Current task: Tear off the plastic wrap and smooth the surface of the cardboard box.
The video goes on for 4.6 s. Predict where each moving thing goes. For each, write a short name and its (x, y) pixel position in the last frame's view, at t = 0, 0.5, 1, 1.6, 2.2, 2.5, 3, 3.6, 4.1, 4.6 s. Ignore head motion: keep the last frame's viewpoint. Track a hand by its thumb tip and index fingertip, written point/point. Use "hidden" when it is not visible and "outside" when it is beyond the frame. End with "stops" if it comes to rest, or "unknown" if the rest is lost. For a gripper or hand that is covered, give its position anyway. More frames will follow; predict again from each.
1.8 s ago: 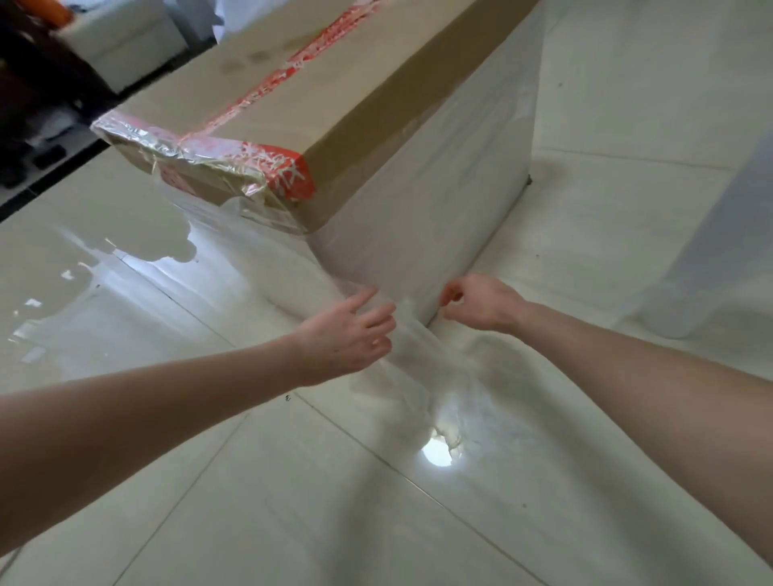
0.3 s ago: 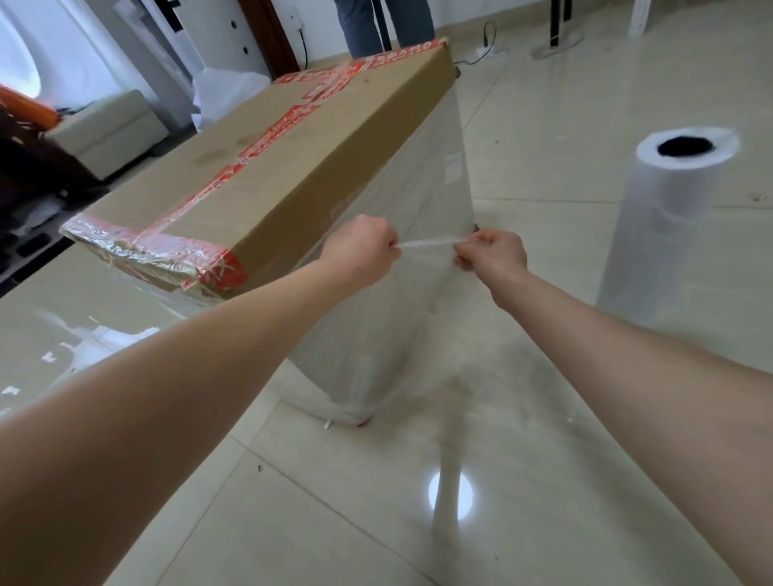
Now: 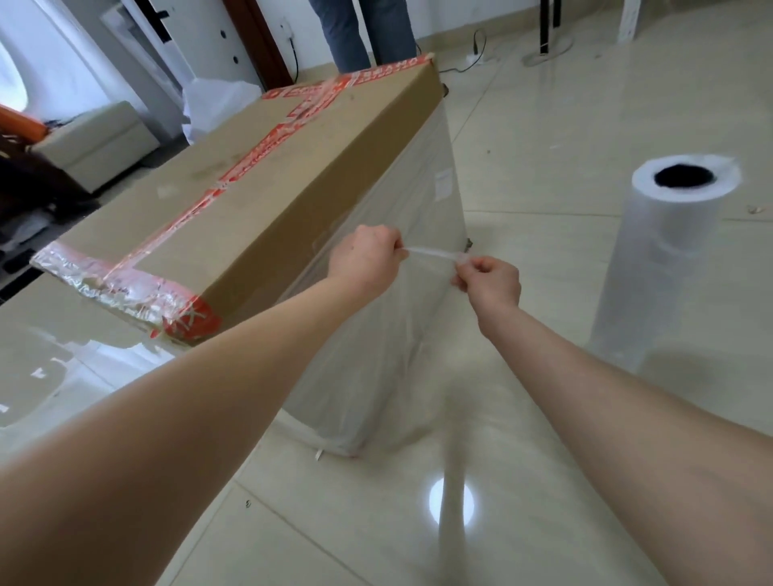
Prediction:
clear plastic wrap sheet: (374, 344) (393, 316) (376, 314) (369, 315) (370, 316) (359, 312) (358, 304) (367, 298) (360, 302) (361, 308)
left hand: (401, 243)/(394, 250) (420, 206)/(413, 218) (435, 223)/(434, 224) (418, 225)/(416, 214) (430, 222)/(417, 208) (410, 205)/(400, 195) (422, 205)/(407, 194) (418, 199)/(406, 194) (408, 224)/(415, 210) (404, 203)/(397, 198)
right hand: (458, 259)/(455, 273) (458, 222)/(453, 234) (453, 212)/(448, 232) (468, 292)/(467, 292) (457, 293)/(460, 303) (460, 288)/(459, 298) (481, 281)/(478, 290) (396, 208)/(405, 205) (404, 215)/(405, 223) (450, 281)/(456, 292)

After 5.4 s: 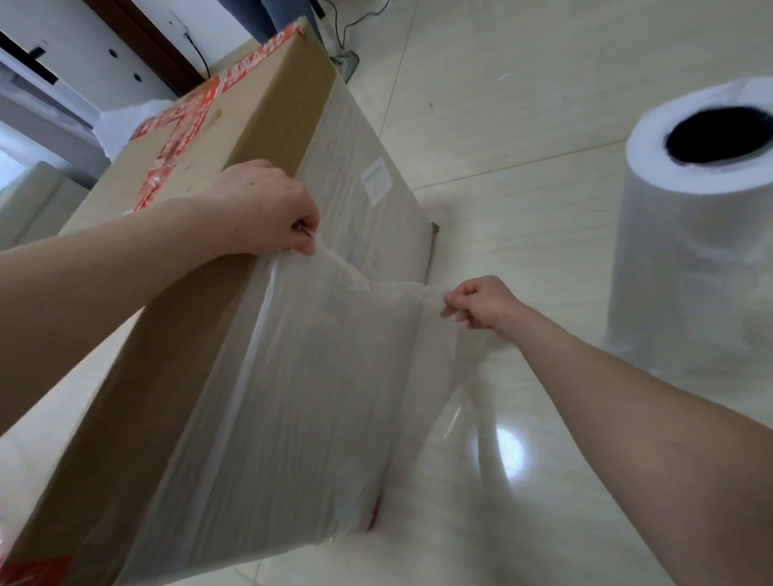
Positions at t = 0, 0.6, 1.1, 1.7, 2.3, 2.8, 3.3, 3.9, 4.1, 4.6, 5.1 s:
clear plastic wrap sheet: (314, 387) (310, 381) (311, 363) (308, 389) (310, 355) (311, 378) (309, 358) (316, 354) (310, 360) (317, 354) (309, 385)
left hand: (321, 240)/(316, 231) (318, 244)/(308, 228) (315, 230)/(306, 202) (354, 328)/(369, 291) (349, 251)/(364, 207) (384, 314)/(404, 269) (346, 300)/(366, 247) (362, 206)/(374, 186) (346, 263)/(370, 217) (350, 236)/(366, 195) (383, 321)/(398, 285)
right hand: (444, 299)/(449, 306) (436, 294)/(435, 294) (415, 284)/(411, 280) (365, 307)/(383, 285) (379, 236)/(399, 228) (408, 271)/(430, 263) (383, 259)/(407, 256) (420, 234)/(436, 237) (376, 255)/(403, 244) (372, 222)/(393, 212) (404, 280)/(424, 280)

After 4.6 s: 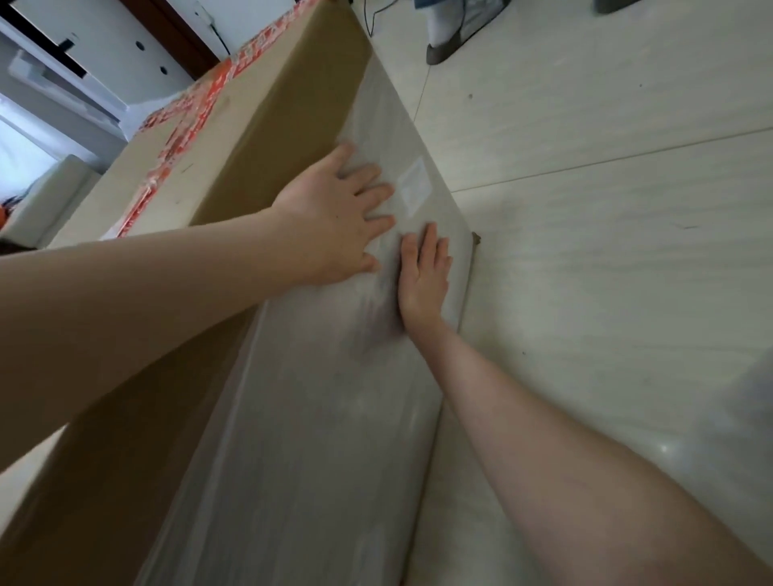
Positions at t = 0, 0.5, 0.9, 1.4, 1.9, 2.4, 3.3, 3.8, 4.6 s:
clear plastic wrap sheet: (338, 399) (327, 435) (334, 403) (333, 413) (348, 401) (340, 456) (338, 393) (342, 387) (331, 403)
left hand: (384, 259)/(404, 206) (421, 366)/(440, 318) (395, 275)/(409, 234) (382, 331)/(403, 275) (395, 199)/(417, 158) (393, 341)/(416, 283) (400, 246)/(420, 193) (384, 236)/(398, 188) (373, 298)/(394, 229)
right hand: (407, 237)/(432, 223) (443, 305)/(465, 303) (437, 259)/(452, 271) (387, 284)/(420, 259) (452, 235)/(472, 233) (449, 293)/(473, 285) (441, 259)/(462, 255) (419, 229)/(443, 224) (397, 257)/(427, 243)

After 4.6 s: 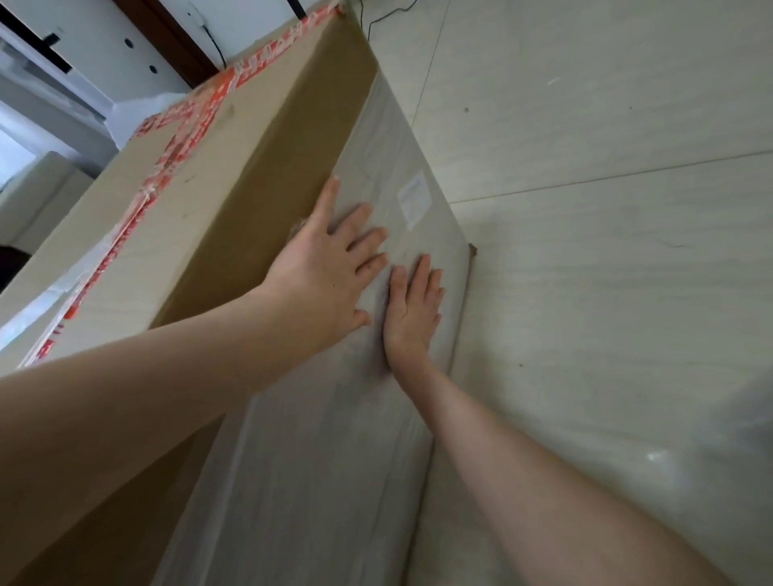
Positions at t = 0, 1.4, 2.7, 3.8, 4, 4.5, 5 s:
clear plastic wrap sheet: (332, 417) (327, 413) (331, 431) (333, 436) (329, 437) (336, 427) (333, 423)
left hand: (378, 312)/(399, 244) (392, 335)/(413, 275) (360, 336)/(386, 265) (389, 328)/(407, 256) (377, 335)/(395, 256) (392, 303)/(402, 231) (394, 331)/(413, 273)
right hand: (399, 270)/(428, 256) (429, 290)/(451, 287) (389, 265)/(421, 255) (405, 272)/(432, 259) (388, 272)/(419, 253) (412, 230)/(433, 229) (436, 287)/(456, 284)

